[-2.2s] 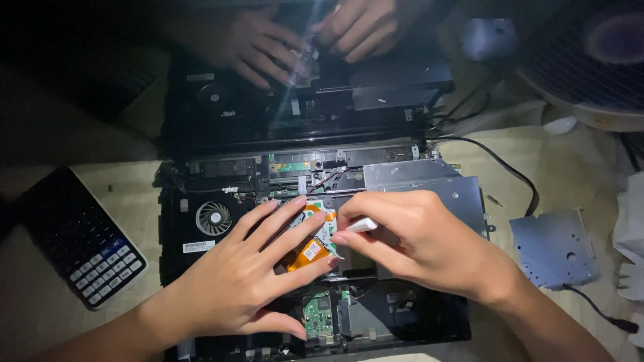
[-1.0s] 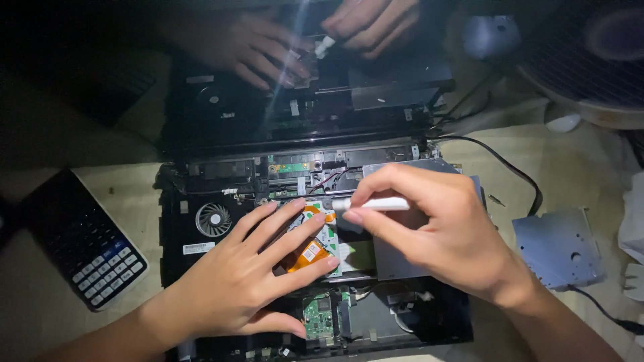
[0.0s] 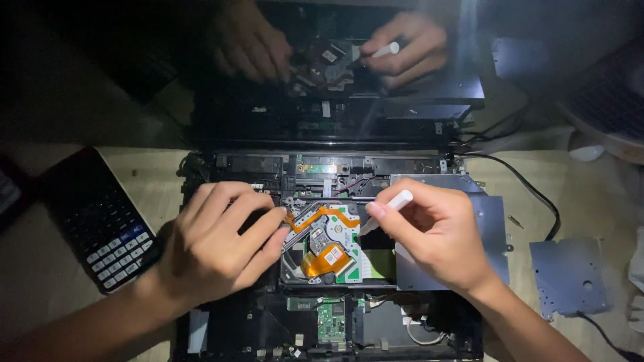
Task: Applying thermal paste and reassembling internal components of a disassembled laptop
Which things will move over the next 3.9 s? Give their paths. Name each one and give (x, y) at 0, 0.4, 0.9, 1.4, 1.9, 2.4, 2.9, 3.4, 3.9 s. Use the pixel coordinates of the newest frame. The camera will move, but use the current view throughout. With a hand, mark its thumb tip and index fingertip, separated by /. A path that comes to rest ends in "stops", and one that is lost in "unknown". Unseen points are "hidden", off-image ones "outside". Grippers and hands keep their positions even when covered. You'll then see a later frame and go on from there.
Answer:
white pen-shaped screwdriver: (388, 209) (384, 213) (385, 213) (385, 214) (386, 214) (379, 223) (319, 185) (313, 188) (317, 198)
left hand: (284, 229)/(283, 210) (278, 222)/(284, 200) (276, 221)/(283, 197) (277, 220)/(281, 192) (277, 220)/(278, 193) (287, 236)/(282, 194) (276, 237)/(277, 202) stops
right hand: (378, 211)/(375, 215) (372, 216)/(371, 221) (372, 218)/(371, 223) (375, 217)/(373, 221) (375, 218)/(374, 222) (367, 224)/(381, 217) (305, 194)/(315, 190) (300, 196)/(309, 191) (304, 201)/(300, 184)

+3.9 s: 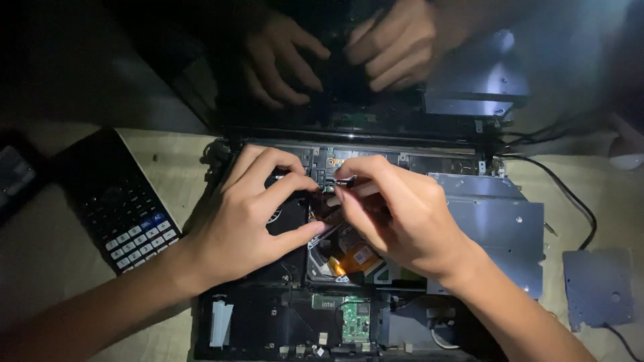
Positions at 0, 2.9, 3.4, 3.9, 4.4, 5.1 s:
white pen-shaped screwdriver: (357, 192) (340, 207) (344, 204) (335, 201) hidden hidden
right hand: (343, 195)/(343, 177) (340, 212)/(330, 197) (331, 204)/(320, 183) (323, 206)/(316, 162) (310, 194)/(314, 182) (319, 190)/(313, 167)

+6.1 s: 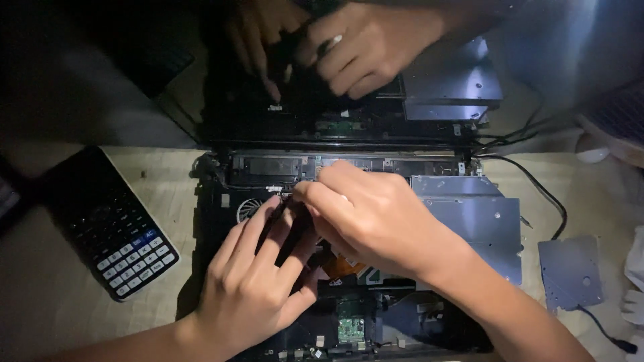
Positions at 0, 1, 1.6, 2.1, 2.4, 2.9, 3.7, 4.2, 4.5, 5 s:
left hand: (315, 271)/(313, 229) (306, 269)/(311, 228) (307, 265)/(307, 232) (308, 270)/(307, 234) (306, 271)/(310, 229) (306, 269)/(306, 244) (310, 267)/(319, 226) (309, 266)/(318, 224) (307, 265)/(317, 217) (307, 262)/(307, 217)
right hand: (316, 208)/(297, 186) (310, 199)/(312, 184) (309, 202)/(320, 191) (320, 212)/(300, 169) (321, 205)/(297, 165) (323, 198)/(307, 172) (363, 149)/(356, 132) (357, 153)/(352, 131) (358, 139)/(356, 130) (356, 142)/(363, 121)

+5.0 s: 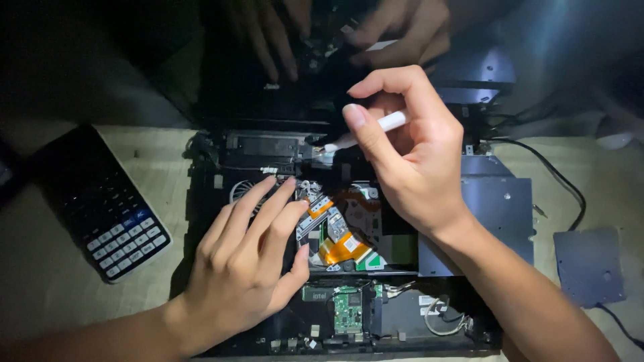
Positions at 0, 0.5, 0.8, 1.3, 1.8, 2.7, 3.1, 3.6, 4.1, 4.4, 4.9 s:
white pen-shaped screwdriver: (368, 131) (440, 153) (463, 201) (426, 254) hidden hidden hidden hidden hidden hidden hidden
left hand: (302, 245)/(301, 197) (318, 257)/(299, 182) (314, 256)/(299, 187) (338, 292)/(357, 249) (338, 300)/(357, 254) (335, 297)/(359, 251) (330, 291)/(358, 249) (329, 291)/(356, 249) (328, 289)/(357, 250) (326, 289)/(355, 249) (321, 289)/(350, 251)
right hand: (351, 115)/(360, 91) (389, 178)/(405, 155) (448, 203)/(448, 200) (393, 260)/(409, 253) (373, 281)/(389, 273) (388, 283)/(377, 263) (394, 287)/(370, 257) (392, 279)/(368, 252) (387, 281)/(366, 254) (393, 297)/(361, 256) (367, 275)/(357, 255)

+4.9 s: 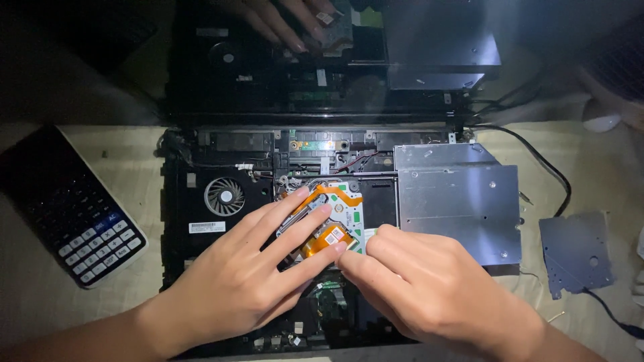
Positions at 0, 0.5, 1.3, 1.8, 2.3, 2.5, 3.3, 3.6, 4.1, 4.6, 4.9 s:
left hand: (306, 284)/(334, 245) (301, 286)/(336, 241) (299, 284)/(335, 237) (307, 275)/(332, 225) (305, 276)/(323, 213) (302, 282)/(316, 208) (298, 280)/(314, 210) (297, 281)/(314, 209) (297, 284)/(314, 211) stops
right hand: (351, 270)/(341, 250) (344, 277)/(339, 249) (353, 270)/(335, 257) (342, 284)/(324, 263) (347, 291)/(325, 262) (342, 274)/(330, 248) (333, 279)/(312, 264) (328, 283)/(313, 264) (330, 287)/(299, 252) (326, 294)/(294, 266) (333, 293)/(297, 265)

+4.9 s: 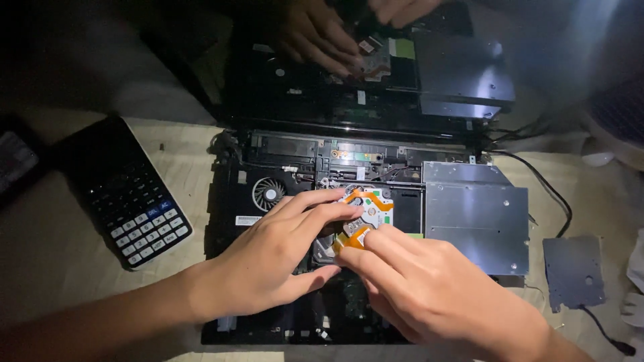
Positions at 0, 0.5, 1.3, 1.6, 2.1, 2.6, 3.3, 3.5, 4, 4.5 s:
left hand: (330, 272)/(354, 210) (333, 271)/(357, 207) (328, 270)/(355, 210) (332, 270)/(357, 210) (330, 273)/(356, 208) (330, 272)/(333, 166) (329, 273)/(336, 172) (328, 273)/(337, 173) (325, 268)/(339, 176) (329, 270)/(340, 184)
right hand: (369, 281)/(341, 252) (355, 275)/(355, 254) (370, 289)/(337, 248) (359, 271)/(344, 246) (357, 275)/(340, 250) (374, 274)/(357, 246) (363, 272)/(348, 254) (363, 274)/(346, 253) (356, 265)/(351, 259) (358, 263)/(359, 262)

